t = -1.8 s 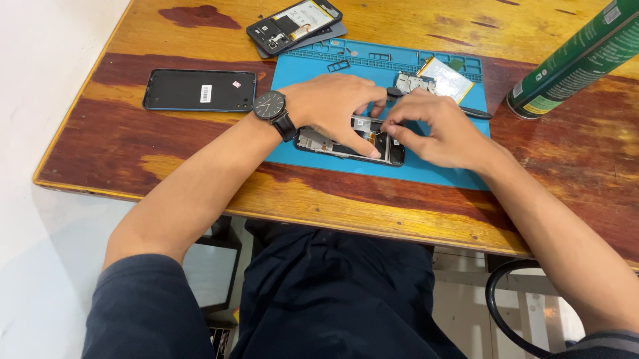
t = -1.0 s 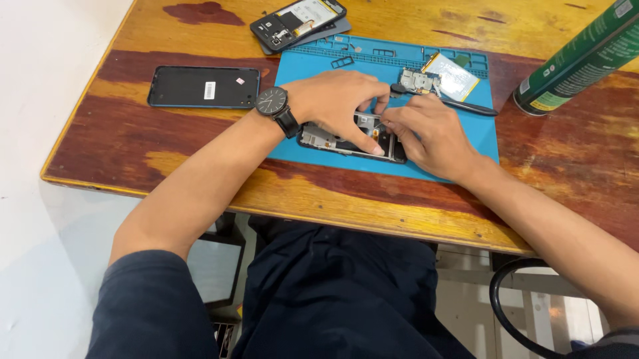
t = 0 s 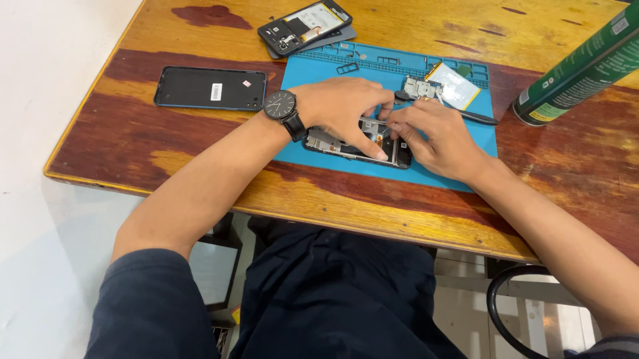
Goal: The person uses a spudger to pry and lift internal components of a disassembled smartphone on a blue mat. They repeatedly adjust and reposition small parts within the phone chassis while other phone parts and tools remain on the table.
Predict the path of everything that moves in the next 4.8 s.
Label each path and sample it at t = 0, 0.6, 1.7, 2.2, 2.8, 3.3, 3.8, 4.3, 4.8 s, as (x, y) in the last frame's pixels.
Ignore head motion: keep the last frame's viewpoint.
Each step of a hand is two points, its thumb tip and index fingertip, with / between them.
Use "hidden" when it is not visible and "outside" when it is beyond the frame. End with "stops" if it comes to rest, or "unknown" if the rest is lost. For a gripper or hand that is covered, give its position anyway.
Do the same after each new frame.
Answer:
open smartphone chassis: (357, 143) (357, 143) (362, 140) (373, 138) (372, 141) (373, 139) (378, 138) (379, 126) (380, 123)
left hand: (377, 162)/(376, 118) (374, 164)/(374, 119) (379, 161)/(381, 118) (387, 161)/(390, 116) (388, 163)/(400, 132) (387, 161)/(401, 138) (396, 168)/(401, 140) (401, 154)/(399, 125) (399, 149)/(402, 119)
right hand: (394, 126)/(390, 123) (397, 131)/(392, 126) (402, 126)/(393, 118) (408, 127)/(400, 119) (423, 109)/(421, 103) (424, 109)/(422, 106) (423, 108)/(423, 104) (429, 103)/(426, 96) (433, 97)/(428, 91)

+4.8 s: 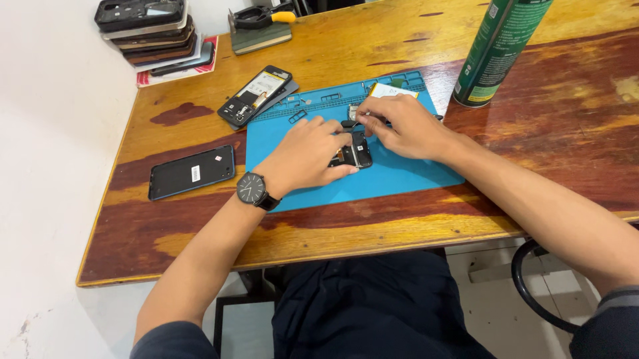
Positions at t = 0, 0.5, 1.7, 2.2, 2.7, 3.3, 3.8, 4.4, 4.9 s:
right hand: (362, 120)/(357, 115) (360, 123)/(356, 117) (360, 126)/(356, 123) (359, 127)/(358, 123) (359, 130)/(358, 128) stops

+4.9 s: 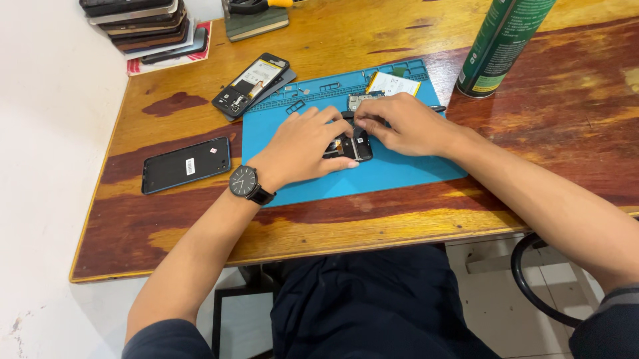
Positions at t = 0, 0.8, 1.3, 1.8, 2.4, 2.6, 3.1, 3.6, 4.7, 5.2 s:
left hand: (354, 167)/(349, 137) (353, 167)/(346, 141) (352, 168)/(342, 147) (353, 169)/(345, 138) (352, 167)/(348, 138) (352, 166)/(348, 141) (352, 169)/(342, 149) (352, 168)/(349, 138) stops

